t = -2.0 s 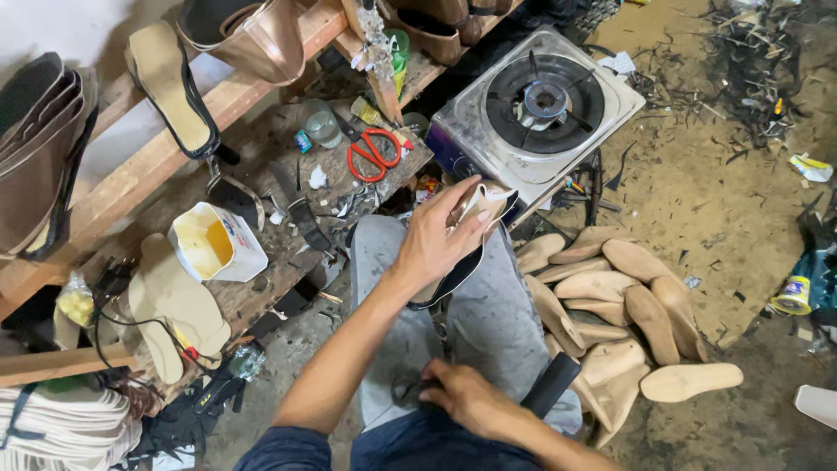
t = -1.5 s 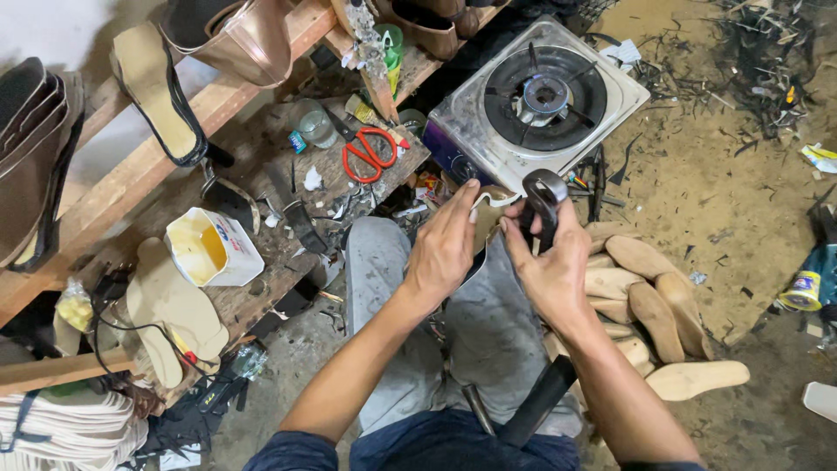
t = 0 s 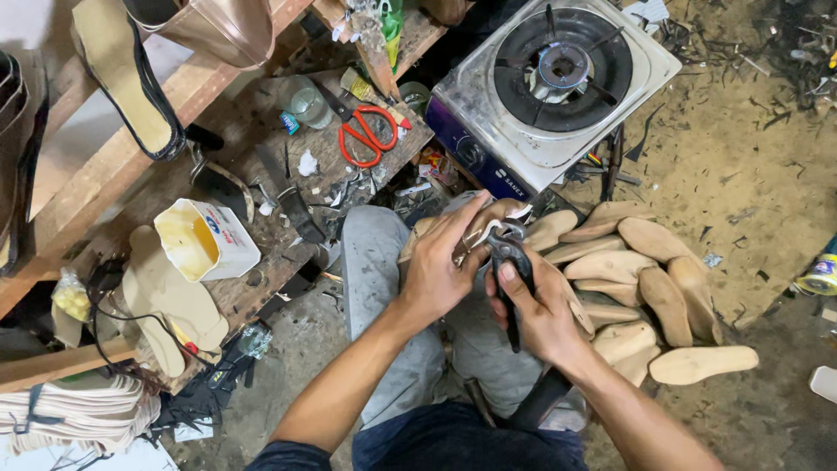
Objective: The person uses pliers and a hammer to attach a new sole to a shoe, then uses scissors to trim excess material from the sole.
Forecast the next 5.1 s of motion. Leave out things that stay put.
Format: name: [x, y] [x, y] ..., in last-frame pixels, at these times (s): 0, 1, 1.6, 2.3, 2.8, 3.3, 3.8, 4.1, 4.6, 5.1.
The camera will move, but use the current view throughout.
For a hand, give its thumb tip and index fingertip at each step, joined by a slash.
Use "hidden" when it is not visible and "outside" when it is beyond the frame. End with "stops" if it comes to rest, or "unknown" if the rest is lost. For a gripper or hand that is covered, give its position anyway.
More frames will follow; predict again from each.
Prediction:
bronze shoe on a last: [468, 233] [445, 256] [435, 262] [450, 257] [451, 254] [454, 260] [457, 263] [447, 271] [449, 276] [449, 279]
black pincer pliers: [510, 275] [533, 240] [518, 241] [544, 237] [543, 237] [537, 230] [536, 234] [519, 245] stops
left hand: [486, 245]/[485, 191] [487, 244]/[495, 197] [475, 245]/[482, 193] [465, 229]/[471, 193] [470, 228]/[476, 193] [477, 228]/[485, 202] [484, 231]/[490, 204] [477, 225]/[490, 202] [477, 225]/[495, 207] [487, 226]/[505, 214]
right hand: [500, 266]/[494, 282] [516, 264]/[532, 247] [504, 271]/[512, 250] [531, 254]/[533, 240] [535, 247]/[537, 232] [540, 251]/[544, 233] [529, 257]/[541, 244] [516, 264]/[528, 252] [502, 266]/[511, 250] [501, 275]/[507, 250]

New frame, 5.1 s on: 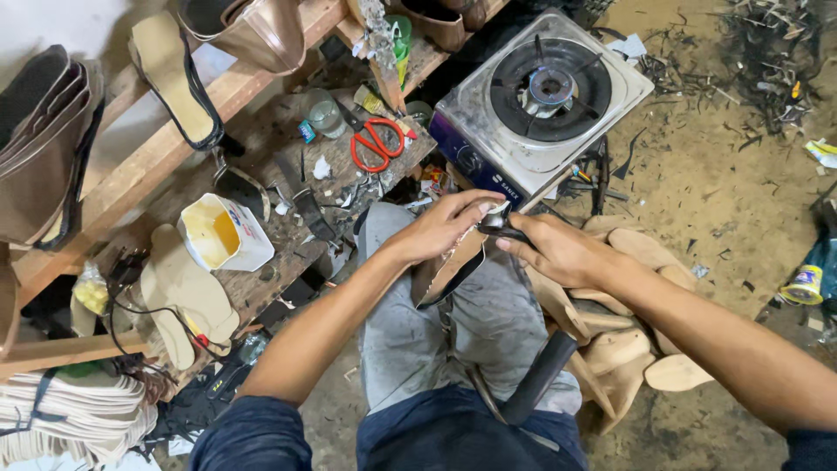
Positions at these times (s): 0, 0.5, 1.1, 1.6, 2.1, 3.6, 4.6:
bronze shoe on a last: [452, 256] [443, 287] [452, 302] [445, 307] [446, 306] stops
black pincer pliers: [517, 235] [469, 396] stops
cobbler's hammer with black handle: [530, 389] [535, 402] [586, 278] [563, 274] [483, 277] [628, 349] [542, 297]
left hand: [487, 206]/[502, 199] [436, 224]/[450, 204] [463, 262]/[468, 236] [453, 266]/[456, 235] [459, 273]/[462, 234] [461, 267]/[465, 239] [457, 270]/[459, 240]
right hand: [499, 246]/[504, 228] [549, 407]/[529, 373] [562, 336]/[568, 316] [487, 286]/[485, 275] [482, 300]/[485, 281] [521, 324]/[512, 298] [491, 296]/[488, 297]

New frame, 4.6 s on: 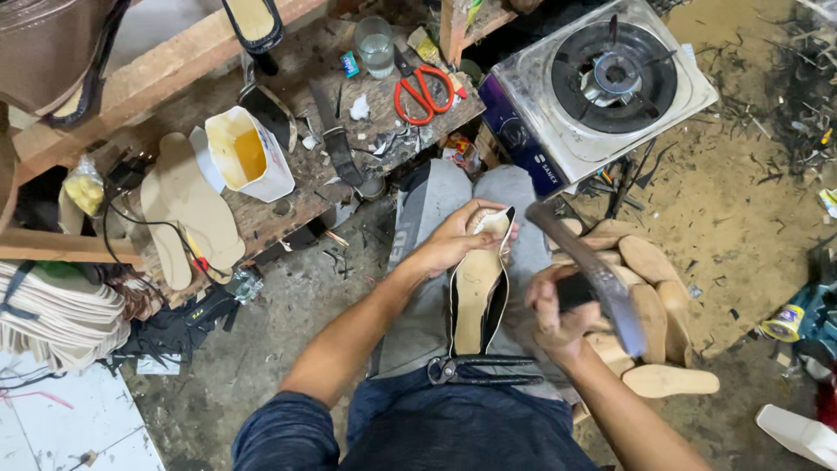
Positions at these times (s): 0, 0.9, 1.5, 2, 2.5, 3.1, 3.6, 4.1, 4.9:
bronze shoe on a last: [480, 279] [475, 207] [456, 171] [449, 186] [626, 156] [692, 66] [609, 140] [441, 185] [472, 268]
black pincer pliers: [479, 372] [479, 372] [479, 372] [479, 372] [479, 372] [479, 372] [479, 372] [459, 368] [504, 314]
cobbler's hammer with black handle: [588, 283] [591, 272] [533, 221] [539, 379] stops
left hand: [495, 240]/[503, 211] [507, 209]/[513, 158] [464, 155]/[462, 98] [447, 155]/[452, 129] [472, 212]/[485, 190] [454, 226]/[468, 207] [460, 201]/[471, 182] [435, 164]/[423, 114] [476, 244]/[475, 202]
right hand: [539, 272]/[534, 272] [568, 282]/[582, 259] [509, 237]/[515, 233] [559, 319]/[555, 303] [643, 175]/[614, 164] [677, 89]/[649, 63] [635, 152]/[606, 153] [462, 352]/[464, 340] [507, 294]/[489, 299]

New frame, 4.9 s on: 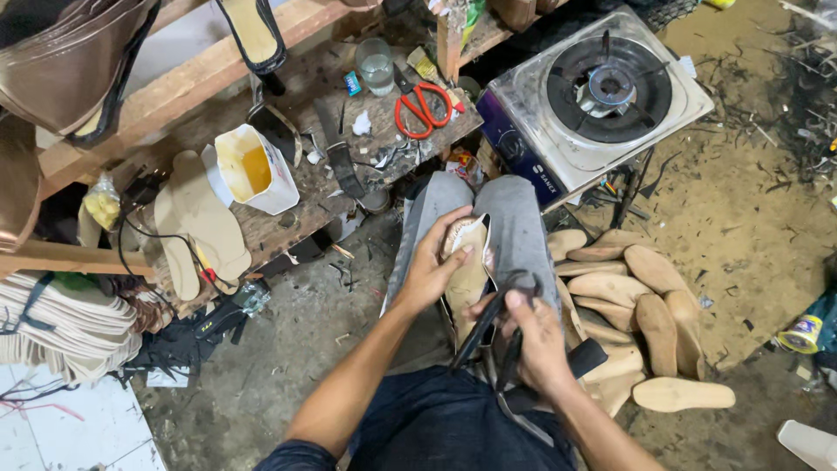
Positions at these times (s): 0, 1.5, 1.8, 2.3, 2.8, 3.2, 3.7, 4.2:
bronze shoe on a last: [468, 275] [447, 213] [460, 225] [459, 213] [466, 197] [447, 193] [457, 184] [454, 193]
black pincer pliers: [501, 321] [516, 275] [540, 273] [493, 258] [533, 197] [504, 215] [505, 199] [500, 210]
left hand: [472, 250]/[470, 210] [464, 214]/[465, 171] [469, 235]/[480, 195] [461, 223]/[477, 174] [482, 195]/[482, 153] [463, 186]/[460, 147] [472, 188]/[470, 146] [462, 201]/[466, 149]
right hand: [502, 299]/[485, 305] [503, 298]/[492, 293] [524, 270]/[499, 275] [482, 252]/[471, 248] [522, 228]/[532, 205] [478, 217]/[492, 208] [494, 217]/[517, 204] [499, 224]/[514, 207]

